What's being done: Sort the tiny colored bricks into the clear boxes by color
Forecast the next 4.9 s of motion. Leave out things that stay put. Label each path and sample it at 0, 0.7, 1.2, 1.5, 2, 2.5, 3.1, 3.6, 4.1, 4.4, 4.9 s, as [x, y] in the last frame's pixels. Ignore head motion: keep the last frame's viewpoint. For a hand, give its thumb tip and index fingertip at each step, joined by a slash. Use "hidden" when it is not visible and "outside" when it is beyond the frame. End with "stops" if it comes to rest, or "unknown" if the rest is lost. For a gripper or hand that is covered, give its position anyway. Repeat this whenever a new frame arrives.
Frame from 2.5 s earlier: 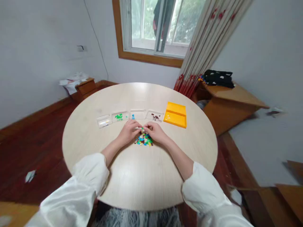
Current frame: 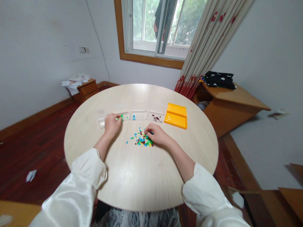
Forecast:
flat green brick: hidden hidden hidden hidden hidden hidden [151, 140] [147, 129] [143, 128] [143, 127] [125, 114]
left hand: [121, 118]/[121, 118] [129, 119]/[130, 119] [142, 128]/[143, 129] [142, 128]/[143, 128] [128, 118]/[127, 120] [118, 116]/[118, 117] [117, 116]/[118, 117] [121, 115]/[121, 116] [144, 130]/[144, 128] [142, 129]/[144, 127] [125, 115]/[125, 114]
right hand: [149, 133]/[144, 134] [145, 129]/[144, 131] [143, 128]/[143, 130] [144, 127]/[143, 130] [151, 135]/[151, 136] [153, 143]/[149, 142] [152, 143]/[150, 141] [148, 130]/[147, 131] [146, 128]/[143, 128] [146, 129]/[143, 128] [148, 127]/[144, 124]

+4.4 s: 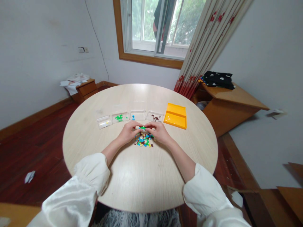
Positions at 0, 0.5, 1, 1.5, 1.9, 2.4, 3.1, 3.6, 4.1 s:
flat green brick: [143, 128] [125, 115] hidden hidden hidden hidden hidden hidden hidden
left hand: [142, 129]/[144, 127] [124, 116]/[125, 115] [119, 116]/[118, 113] [131, 121]/[132, 121] [138, 129]/[141, 129] [137, 127]/[138, 129] [143, 128]/[145, 128] [133, 116]/[134, 116] [133, 116]/[134, 115]
right hand: [146, 129]/[143, 128] [148, 128]/[144, 125] [147, 131]/[143, 131] [146, 130]/[143, 130] [146, 131]/[145, 132] [147, 129]/[146, 131] [142, 126]/[146, 125] [143, 127]/[145, 126] [141, 134]/[137, 133]

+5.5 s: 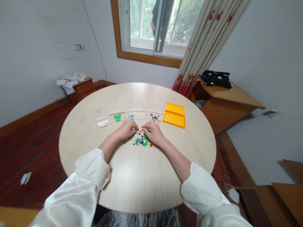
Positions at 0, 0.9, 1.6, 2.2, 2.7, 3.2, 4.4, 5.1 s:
tiny blue brick: hidden hidden [138, 127] [139, 126] [140, 125] [139, 124] [133, 115] hidden
left hand: [136, 130]/[138, 132] [132, 121]/[134, 122] [140, 128]/[140, 127] [141, 128]/[141, 125] [141, 126]/[140, 124] [140, 125]/[140, 123] [131, 108]/[131, 107] [134, 109]/[134, 107]
right hand: [143, 129]/[141, 129] [134, 134]/[132, 137] [140, 127]/[136, 127] [141, 126]/[137, 124] [141, 125]/[138, 122] [141, 123]/[138, 122] [151, 126]/[147, 126] [149, 131]/[147, 133]

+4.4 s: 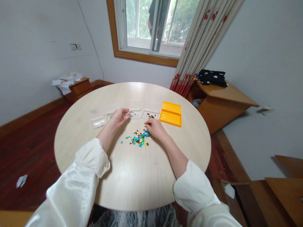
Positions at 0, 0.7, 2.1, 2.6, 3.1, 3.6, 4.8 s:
flat blue brick: hidden hidden hidden hidden [147, 133] [143, 123] [139, 122]
left hand: [127, 107]/[128, 106] [131, 108]/[131, 107] [143, 126]/[141, 124] [139, 122]/[138, 122] [139, 121]/[136, 122] [141, 124]/[139, 122] [140, 122]/[140, 121]
right hand: [148, 125]/[144, 125] [146, 131]/[144, 132] [142, 125]/[139, 125] [148, 132]/[146, 132] [148, 134]/[147, 134] [144, 124]/[143, 126] [139, 122]/[140, 125]

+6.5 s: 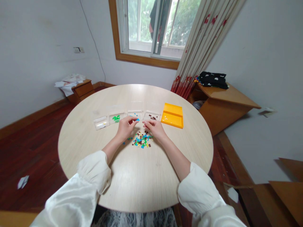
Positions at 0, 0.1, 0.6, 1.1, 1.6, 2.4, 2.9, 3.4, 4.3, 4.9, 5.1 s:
flat blue brick: [138, 120] [133, 115] [131, 117] hidden hidden hidden hidden hidden hidden hidden hidden
left hand: [138, 121]/[138, 120] [133, 117]/[134, 117] [131, 115]/[132, 114] [131, 115]/[129, 121] [131, 126]/[127, 130] [129, 136]/[129, 137] [133, 126]/[133, 125] [136, 127]/[135, 126] [138, 127]/[138, 128] stops
right hand: [143, 122]/[142, 124] [144, 121]/[143, 123] [145, 126]/[143, 126] [138, 134]/[135, 135] [131, 140]/[129, 140] [134, 138]/[133, 140] [140, 125]/[139, 127] stops

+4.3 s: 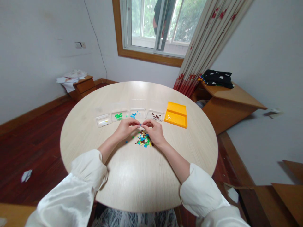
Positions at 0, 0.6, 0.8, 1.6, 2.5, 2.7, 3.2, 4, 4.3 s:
small light blue brick: [141, 125] [141, 125] [141, 125] [140, 124] [132, 114] [132, 115] hidden hidden hidden
small blue square brick: [126, 142] [126, 142] [126, 142] [126, 142] [126, 142] [126, 142] [126, 142] [126, 138] [128, 136]
left hand: [141, 126]/[140, 126] [140, 126]/[141, 126] [141, 126]/[141, 126] [139, 125]/[139, 125] [132, 114]/[132, 115] [132, 114]/[133, 116] [130, 139]/[128, 138] [126, 141]/[125, 141] [128, 138]/[127, 138]
right hand: [141, 125]/[143, 125] [141, 125]/[142, 125] [141, 125]/[141, 125] [142, 125]/[141, 125] [146, 125]/[142, 125] [145, 127]/[141, 127] [139, 133]/[135, 133] [145, 139]/[139, 141] [144, 138]/[139, 140]

